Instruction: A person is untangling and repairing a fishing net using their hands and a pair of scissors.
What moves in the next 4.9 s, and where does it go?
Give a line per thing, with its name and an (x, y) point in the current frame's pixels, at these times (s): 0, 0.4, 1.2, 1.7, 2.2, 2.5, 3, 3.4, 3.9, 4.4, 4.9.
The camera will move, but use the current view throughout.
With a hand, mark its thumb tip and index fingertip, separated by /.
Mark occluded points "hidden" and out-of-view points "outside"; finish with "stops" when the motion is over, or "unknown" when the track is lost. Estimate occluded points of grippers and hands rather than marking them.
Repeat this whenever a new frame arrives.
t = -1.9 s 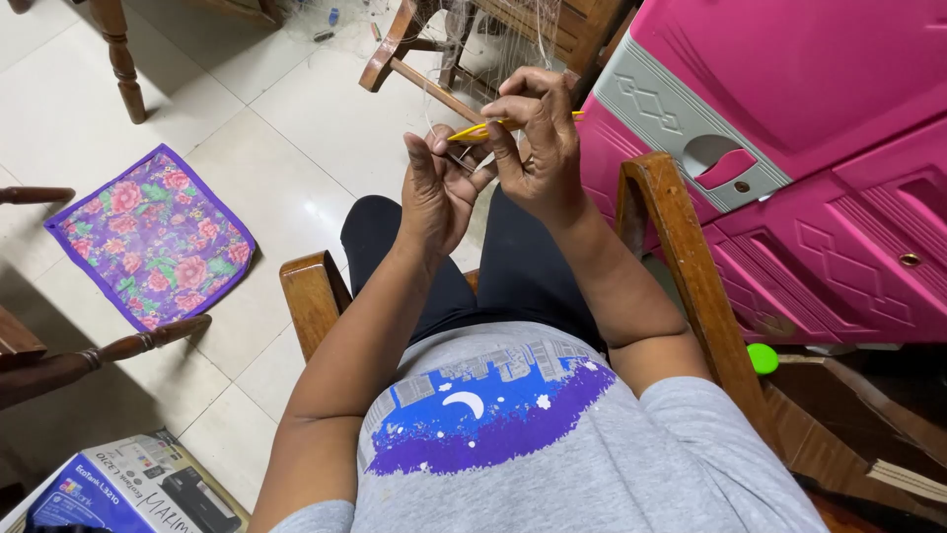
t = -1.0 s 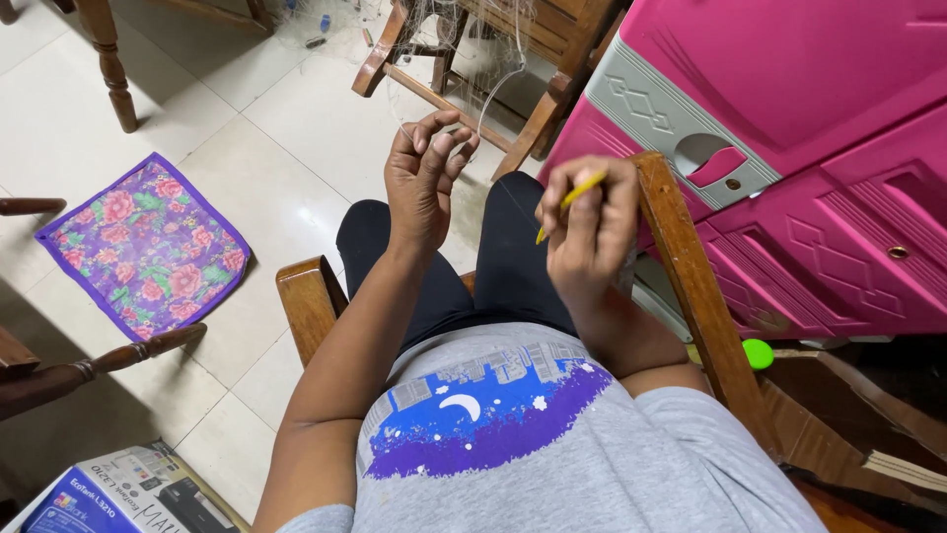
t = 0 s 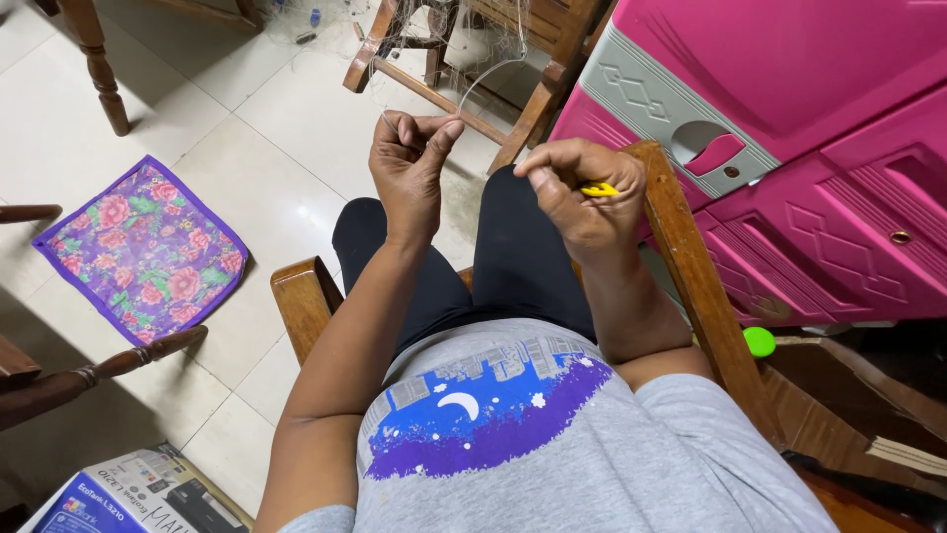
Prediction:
yellow netting needle: (598, 191) (608, 190) (509, 121) (518, 73) (463, 108) (569, 215) (550, 235) (570, 302) (573, 286) (548, 301) (537, 280)
clear nylon fishing net: (471, 33) (467, 33) (468, 21) (468, 18) (472, 19) (471, 18) (468, 24) (462, 25) (470, 17) (481, 16) outside
left hand: (457, 121)/(410, 141) (461, 118)/(410, 137) (448, 106)/(411, 139) (449, 106)/(415, 140) (442, 113)/(430, 144) (445, 97)/(412, 128) (438, 100)/(404, 130) (428, 97)/(396, 127) (461, 120)/(426, 123) (476, 119)/(445, 115) (468, 109)/(452, 68)
right hand: (524, 173)/(518, 167) (535, 162)/(533, 159) (525, 102)/(464, 79) (484, 64)/(490, 49) (434, 117)/(439, 109) (580, 227)/(582, 212) (515, 241)/(509, 216) (534, 280)/(520, 287) (540, 275)/(527, 275) (522, 304)/(503, 290) (515, 289)/(500, 267)

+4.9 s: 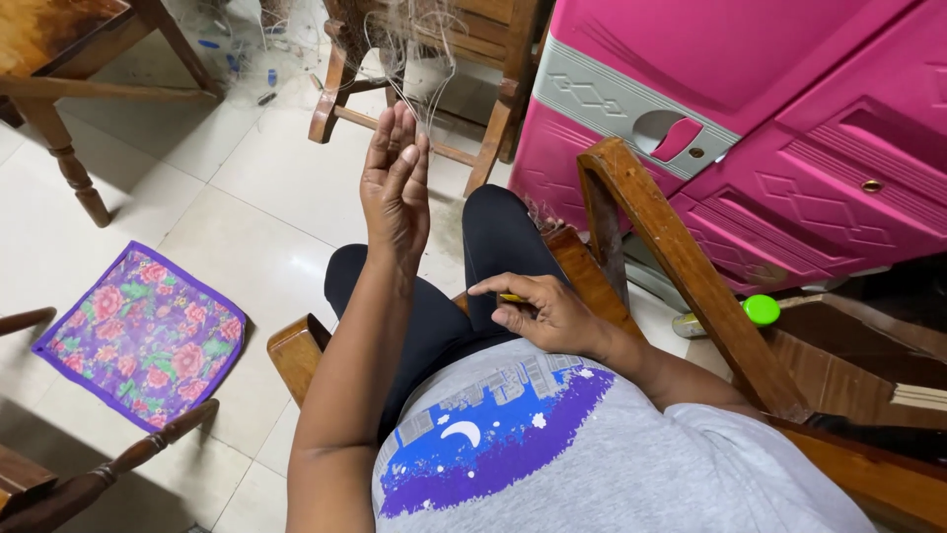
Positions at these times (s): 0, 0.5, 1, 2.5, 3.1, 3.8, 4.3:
yellow netting needle: (513, 298) (519, 264) (497, 270) (485, 284) (500, 315) (507, 319) (507, 319)
black-handled scissors: hidden hidden hidden hidden (593, 246) (528, 103) (500, 64)
clear nylon fishing net: (414, 41) (401, 23) stops
left hand: (416, 147)/(393, 112) (543, 283)/(551, 252) (494, 252)/(512, 275) (490, 280)/(500, 300) (536, 333)/(532, 330) (550, 348)/(544, 337) (551, 348)/(541, 337)
right hand: (494, 311)/(475, 292) (503, 299)/(492, 276) (589, 235)/(579, 218) (603, 316)/(613, 310) (595, 267)/(598, 258) (528, 140)/(566, 128) (515, 106)/(544, 91)

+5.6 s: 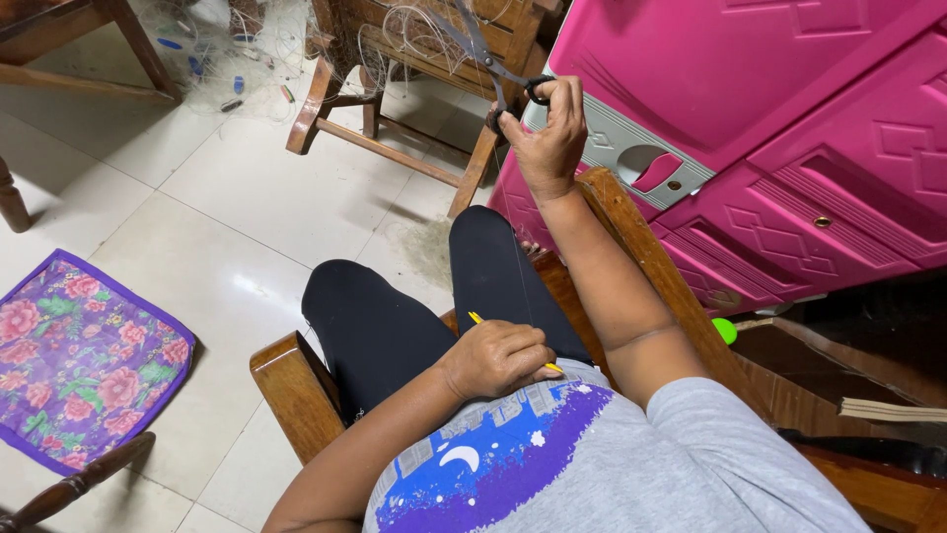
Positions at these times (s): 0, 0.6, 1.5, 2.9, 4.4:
black-handled scissors: (494, 68) (493, 74) (634, 233) (607, 135) (607, 135)
clear nylon fishing net: (419, 33) (419, 33) (419, 33) (419, 33) (495, 5)
left hand: (560, 372)/(544, 360) (555, 370)/(543, 357) (542, 349)/(529, 347) (339, 63)/(325, 52) outside/(392, 16)
right hand: (504, 107)/(535, 97) (512, 114)/(533, 106) (639, 254)/(648, 245) (588, 311)/(578, 307) (686, 124)/(665, 157)

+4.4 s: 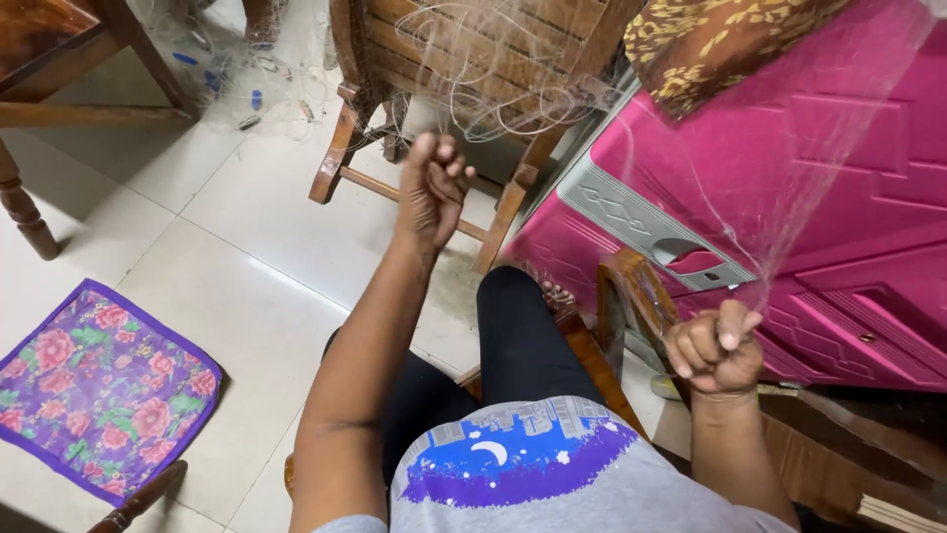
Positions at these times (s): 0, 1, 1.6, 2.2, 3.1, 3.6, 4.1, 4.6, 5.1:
clear nylon fishing net: (540, 81) (650, 130) (539, 127) (489, 118) (528, 111) (551, 110) (526, 113) (535, 111) (516, 127)
left hand: (429, 136)/(438, 148) (536, 163)/(637, 178) (391, 171)/(399, 157) (515, 220)/(506, 214) (426, 177)/(426, 171) (502, 207)/(513, 201) (584, 271)/(586, 261) (429, 189)/(463, 129) (395, 166)/(405, 163)
right hand: (756, 322)/(728, 348) (820, 365)/(783, 397) (778, 254)/(757, 253) (674, 240)/(662, 212) (727, 238)/(721, 240) (744, 212)/(737, 205) (643, 250)/(620, 260) (690, 271)/(674, 291) (752, 238)/(724, 251)

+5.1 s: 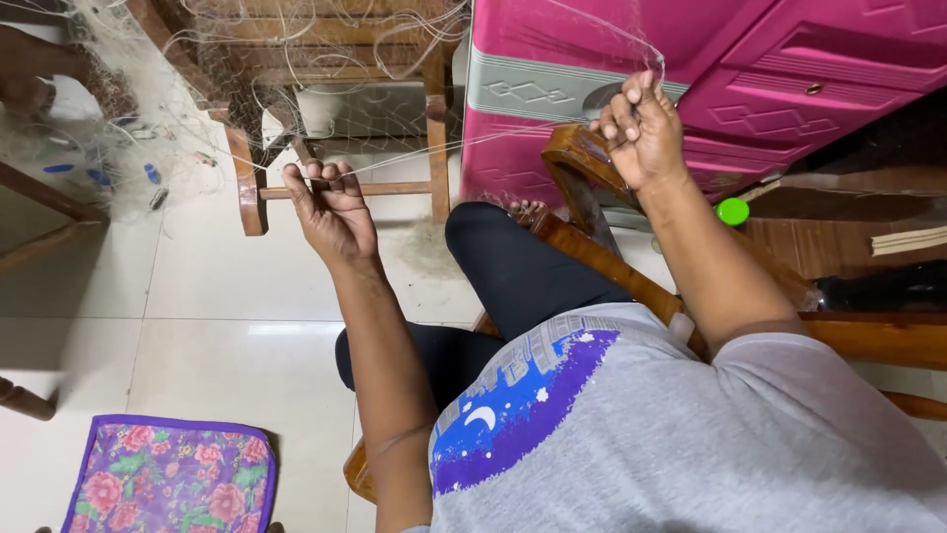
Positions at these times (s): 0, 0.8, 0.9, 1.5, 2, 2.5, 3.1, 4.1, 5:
clear nylon fishing net: (400, 81) (390, 94) (390, 93) (346, 67) (364, 70) (365, 73) (380, 99) (356, 74) (389, 104)
left hand: (286, 179)/(294, 171) (263, 195)/(263, 184) (259, 197)/(260, 187) (424, 166)/(427, 173) (445, 164)/(451, 152) (338, 168)/(371, 167) (319, 178)/(311, 166) (436, 160)/(424, 172) (350, 157)/(356, 158)
right hand: (649, 71)/(630, 97) (640, 67)/(627, 96) (638, 67)/(626, 96) (531, 137)/(490, 137) (529, 154)/(525, 178) (644, 69)/(628, 84) (637, 61)/(629, 73) (542, 105)/(502, 100) (541, 116)/(529, 140)

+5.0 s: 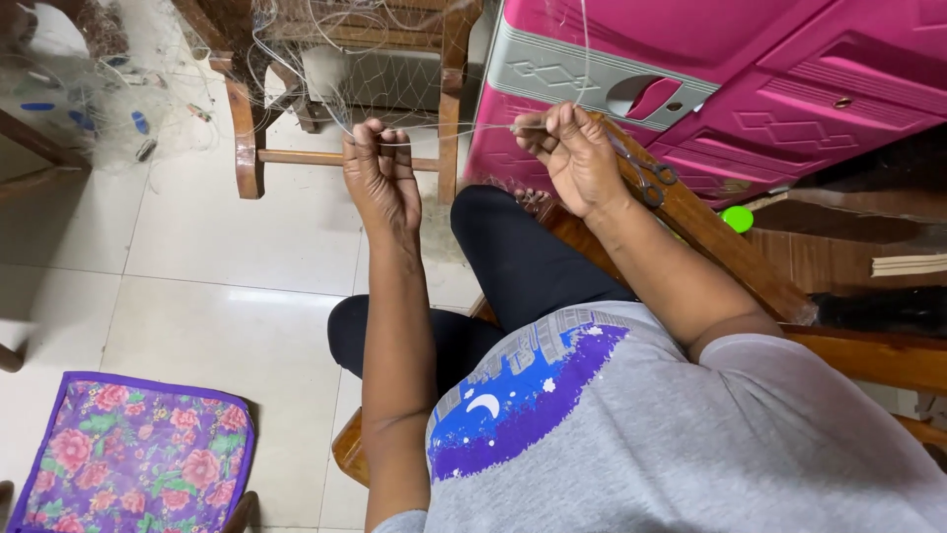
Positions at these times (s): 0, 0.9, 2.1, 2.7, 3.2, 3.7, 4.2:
clear nylon fishing net: (407, 74) (405, 78) (396, 79) (392, 77) (388, 79) (385, 72) (377, 66)
left hand: (360, 127)/(366, 129) (340, 133)/(352, 133) (419, 136)/(408, 119) (424, 125)/(426, 133) (389, 121)/(394, 120) (399, 123)/(403, 123) (381, 118)/(391, 116)
right hand: (567, 105)/(551, 128) (573, 78)/(560, 90) (563, 70)/(554, 83) (450, 140)/(450, 127) (468, 106)/(471, 108) (435, 137)/(441, 122) (445, 122)/(443, 122)

